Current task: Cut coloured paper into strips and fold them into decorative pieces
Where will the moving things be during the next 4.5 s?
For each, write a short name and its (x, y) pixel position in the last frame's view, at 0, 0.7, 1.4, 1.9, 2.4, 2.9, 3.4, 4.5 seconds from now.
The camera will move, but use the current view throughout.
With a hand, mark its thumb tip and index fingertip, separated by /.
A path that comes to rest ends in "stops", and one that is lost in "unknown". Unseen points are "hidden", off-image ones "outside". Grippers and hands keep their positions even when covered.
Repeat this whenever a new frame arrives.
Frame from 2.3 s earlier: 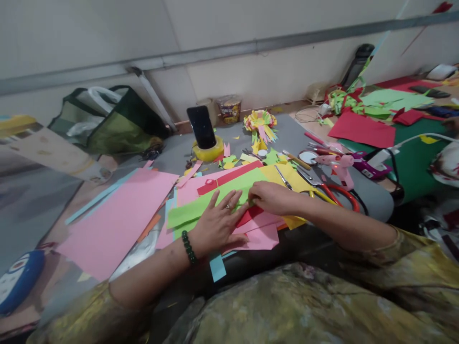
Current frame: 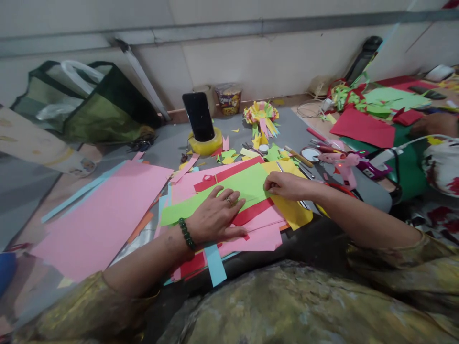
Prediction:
light green paper sheet: (217, 196) (220, 196) (225, 198) (226, 199) (227, 199) (219, 204) stops
left hand: (249, 234)/(245, 205) (245, 230)/(246, 202) (223, 204)/(218, 210) (222, 204)/(217, 211) (222, 204)/(218, 211) (197, 212)/(192, 218) (183, 213)/(180, 222) (177, 218)/(178, 219)
right hand: (272, 190)/(264, 194) (258, 207)/(247, 209) (237, 200)/(239, 203) (233, 203)/(240, 203) (230, 205)/(243, 203) stops

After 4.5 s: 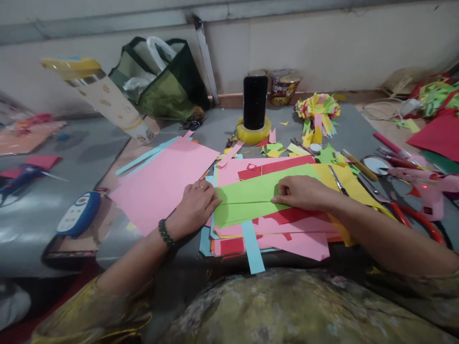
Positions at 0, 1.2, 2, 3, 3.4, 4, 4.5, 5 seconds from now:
left hand: (218, 198)/(217, 199) (262, 229)/(265, 203) (241, 227)/(239, 201) (230, 197)/(226, 202) (228, 202)/(246, 202) (209, 211)/(226, 204) (190, 205)/(205, 201) (255, 241)/(247, 205)
right hand: (272, 199)/(284, 200) (271, 199)/(281, 198) (272, 199)/(283, 199) (258, 198)/(280, 200) (256, 197)/(280, 201) (258, 198)/(280, 201) (258, 199)/(281, 202) (296, 178)/(299, 188)

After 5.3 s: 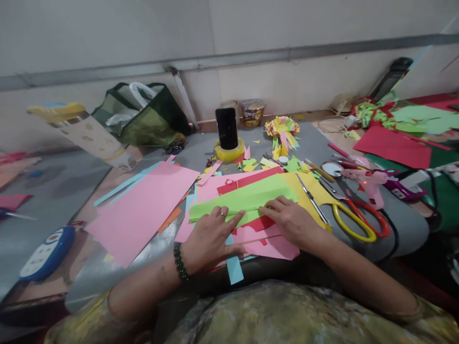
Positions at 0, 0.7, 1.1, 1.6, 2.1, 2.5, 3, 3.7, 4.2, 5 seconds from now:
left hand: (249, 253)/(241, 213) (266, 249)/(250, 211) (267, 248)/(255, 209) (267, 245)/(255, 208) (266, 243)/(256, 209) (266, 242)/(255, 209) (264, 239)/(255, 209) (285, 240)/(271, 203) (287, 244)/(273, 204) (285, 245)/(273, 204)
right hand: (271, 215)/(258, 210) (272, 213)/(259, 203) (281, 206)/(265, 199) (277, 214)/(265, 209) (281, 213)/(267, 207) (303, 204)/(292, 203) (303, 201)/(292, 199) (281, 197)/(285, 204) (281, 197)/(286, 204) (275, 197)/(281, 205)

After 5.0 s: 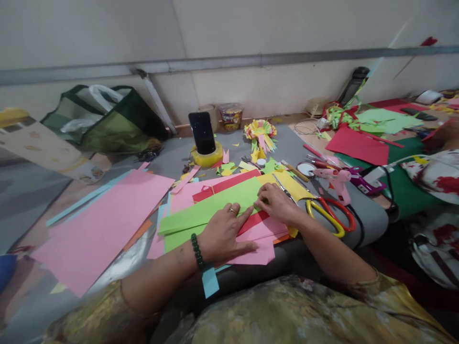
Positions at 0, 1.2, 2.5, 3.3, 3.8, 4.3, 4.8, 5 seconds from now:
slim craft knife: (286, 193) (286, 193) (286, 193) (295, 193) (294, 201) (290, 214) (289, 219) (287, 223)
left hand: (262, 250)/(252, 208) (263, 252)/(251, 209) (262, 250)/(254, 209) (262, 241)/(254, 207) (267, 243)/(260, 205) (267, 254)/(262, 209) unknown
right hand: (254, 201)/(259, 208) (253, 205)/(257, 211) (260, 204)/(258, 200) (289, 198)/(292, 200) (298, 206)/(294, 207) (294, 214)/(288, 217) (295, 220)/(289, 223) (290, 220)/(284, 223)

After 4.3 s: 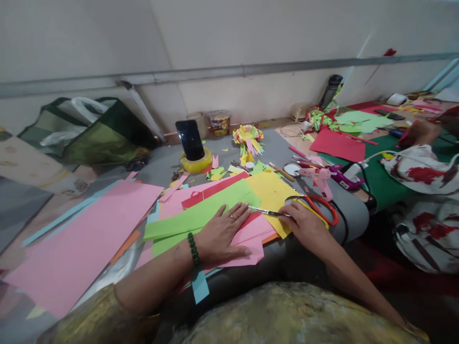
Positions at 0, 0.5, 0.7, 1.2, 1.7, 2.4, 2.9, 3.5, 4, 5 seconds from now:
slim craft knife: (271, 212) (271, 217) (269, 219) (265, 218) (263, 220) (256, 221) (255, 221) (248, 225) (244, 224) (243, 222)
right hand: (282, 214)/(277, 216) (283, 219)/(277, 222) (278, 219)/(273, 223) (276, 219)/(272, 222) (274, 220)/(270, 224) (268, 222)/(262, 226) (265, 222)/(262, 225) (260, 225)/(254, 227) (254, 224)/(249, 228) (252, 222)/(248, 225)

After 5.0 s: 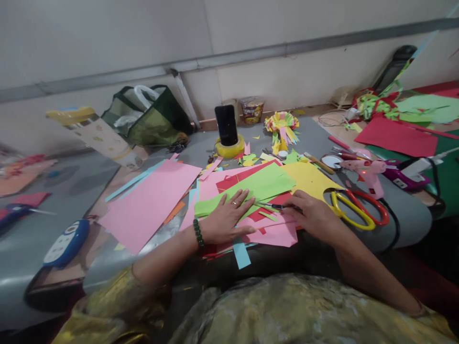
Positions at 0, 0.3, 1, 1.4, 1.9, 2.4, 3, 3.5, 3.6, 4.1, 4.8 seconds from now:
light green paper sheet: (246, 193) (246, 193) (249, 192) (250, 191) (255, 192) (260, 193) stops
slim craft knife: (275, 206) (273, 206) (265, 210) (271, 208) (262, 210) (263, 209) (257, 212) (251, 215) (251, 215) (250, 217) (243, 217)
left hand: (256, 231)/(254, 199) (245, 236)/(244, 203) unknown
right hand: (284, 208)/(279, 211) (284, 207)/(279, 210) (275, 210)/(271, 214) (281, 210)/(275, 210) (272, 211)/(268, 215) (272, 209)/(268, 212) (270, 212)/(267, 217) (260, 214)/(259, 218) (260, 214)/(259, 218) (260, 216)/(259, 221) (252, 216)/(251, 222)

